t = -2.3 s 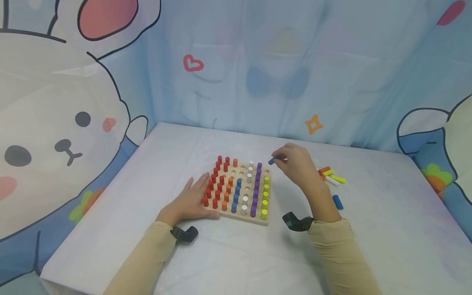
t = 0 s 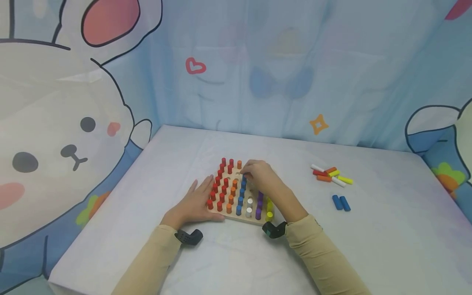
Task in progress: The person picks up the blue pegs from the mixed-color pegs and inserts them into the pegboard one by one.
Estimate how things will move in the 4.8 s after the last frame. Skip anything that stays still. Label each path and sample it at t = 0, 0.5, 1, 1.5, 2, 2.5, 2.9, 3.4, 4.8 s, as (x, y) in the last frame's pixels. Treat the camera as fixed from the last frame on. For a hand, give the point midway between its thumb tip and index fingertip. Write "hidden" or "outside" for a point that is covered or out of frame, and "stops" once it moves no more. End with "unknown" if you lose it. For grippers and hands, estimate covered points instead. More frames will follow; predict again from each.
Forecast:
right hand: (256, 174) (256, 175) (256, 176) (255, 177) (255, 178) (255, 178) (255, 177) (262, 173) (337, 171)

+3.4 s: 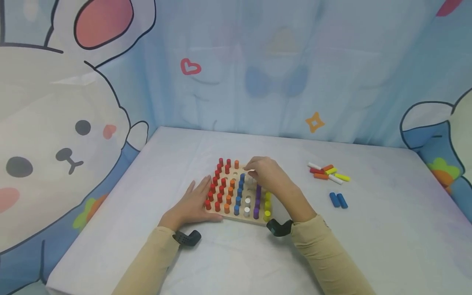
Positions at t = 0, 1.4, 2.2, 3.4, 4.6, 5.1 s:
blue peg: (342, 201) (342, 201) (342, 201) (341, 198) (322, 177) (314, 171)
right hand: (259, 172) (334, 169) (348, 195) (348, 198) (330, 178) (322, 171)

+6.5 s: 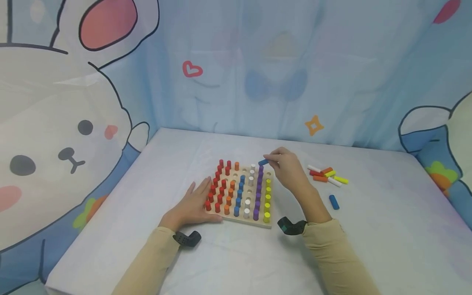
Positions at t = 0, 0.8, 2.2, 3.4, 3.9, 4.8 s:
blue peg: (264, 161) (247, 168) (244, 173) stops
right hand: (279, 159) (258, 166) (255, 170) (255, 171) (257, 166) (287, 159)

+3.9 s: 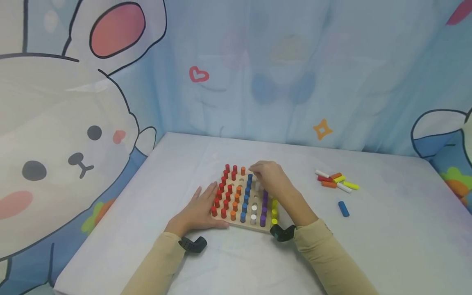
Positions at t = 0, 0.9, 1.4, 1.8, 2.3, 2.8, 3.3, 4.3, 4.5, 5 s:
blue peg: (344, 209) (344, 209) (344, 209) (344, 209) (343, 209) (339, 207) (327, 202) (301, 192) (294, 189) (287, 183)
right hand: (264, 170) (295, 164) (343, 185) (352, 204) (352, 208) (347, 207) (335, 202) (310, 192) (304, 189) (297, 182)

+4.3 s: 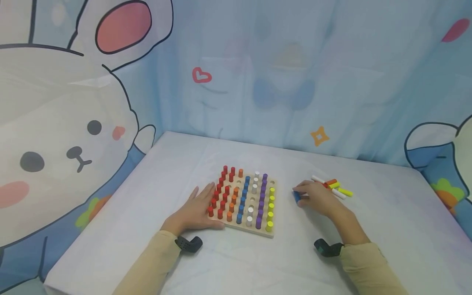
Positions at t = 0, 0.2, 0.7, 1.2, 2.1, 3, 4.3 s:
blue peg: (297, 196) (291, 193) (284, 187) (283, 182) (262, 167) (250, 174) (249, 176)
right hand: (306, 196) (300, 193) (293, 186) (291, 183) (275, 164) (262, 172) (259, 174)

